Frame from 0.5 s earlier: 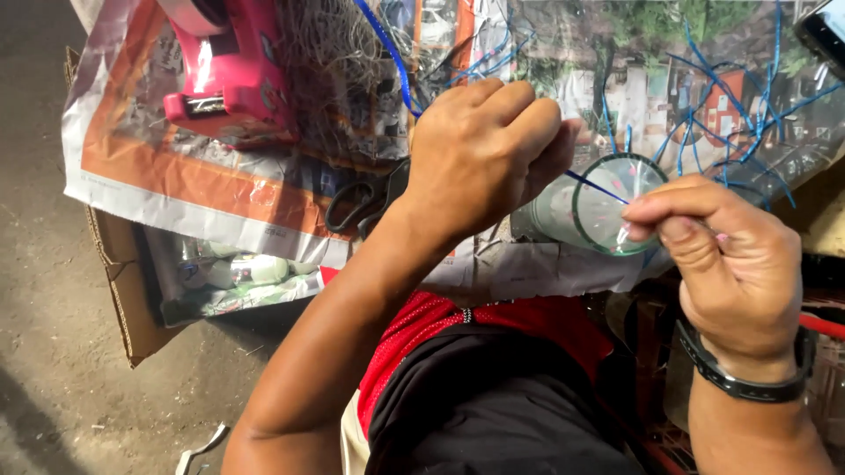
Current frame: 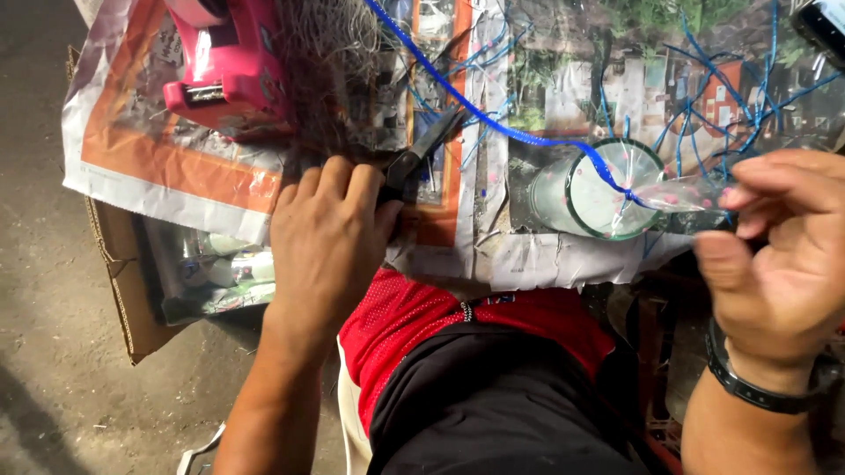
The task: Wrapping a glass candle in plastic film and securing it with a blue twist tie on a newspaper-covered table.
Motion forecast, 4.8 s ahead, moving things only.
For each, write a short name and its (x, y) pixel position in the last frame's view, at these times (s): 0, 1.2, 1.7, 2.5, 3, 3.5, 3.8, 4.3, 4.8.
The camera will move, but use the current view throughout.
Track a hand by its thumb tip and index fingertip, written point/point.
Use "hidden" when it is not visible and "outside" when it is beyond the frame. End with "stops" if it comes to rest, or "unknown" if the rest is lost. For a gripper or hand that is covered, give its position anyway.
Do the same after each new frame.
black-handled scissors: (403, 165) (403, 165) (403, 165) (403, 165) (403, 165) (394, 177) (373, 232) (594, 328) (620, 297)
long blue twist tie ribbon: (482, 119) (483, 113) (477, 109) (481, 173) (439, 173) (468, 196) (521, 142) (635, 130) (575, 124)
left hand: (402, 209)/(371, 192) (636, 185)/(622, 180) (630, 199)/(613, 133) (627, 272)/(606, 274) (466, 235)/(457, 205) (365, 217)/(368, 194) (368, 299)/(389, 275) (578, 399)/(594, 343) (597, 355)/(615, 311)
right hand: (711, 231)/(748, 177) (649, 212)/(653, 175) (641, 191)/(632, 177) (634, 160)/(640, 165) (735, 206)/(744, 144) (618, 229)/(629, 216) (693, 213)/(691, 208) (742, 232)/(765, 221) (686, 316)/(708, 301)

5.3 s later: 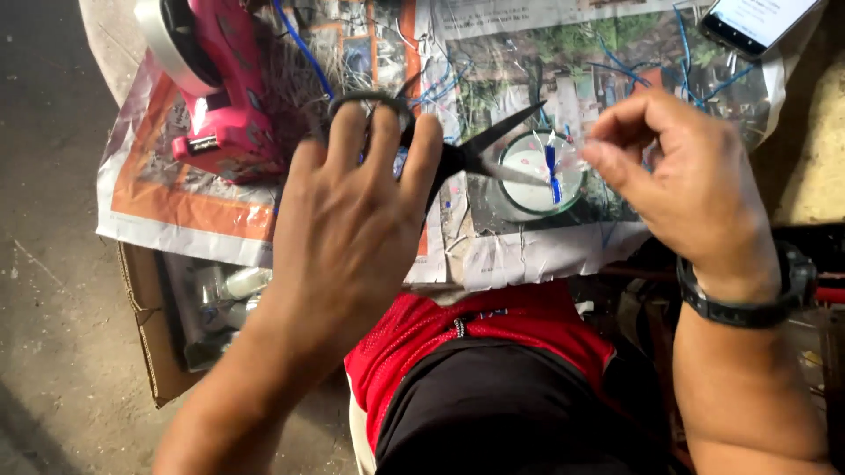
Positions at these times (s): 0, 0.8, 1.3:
black-handled scissors: (452, 158) (414, 128) (478, 128)
glass candle wrapped in plastic film: (535, 175) (535, 175) (591, 164)
left hand: (401, 180)/(423, 115) (398, 137)/(392, 140) (537, 159)/(539, 132)
right hand: (585, 151)/(595, 138) (671, 231)/(730, 116) (566, 200)/(617, 117)

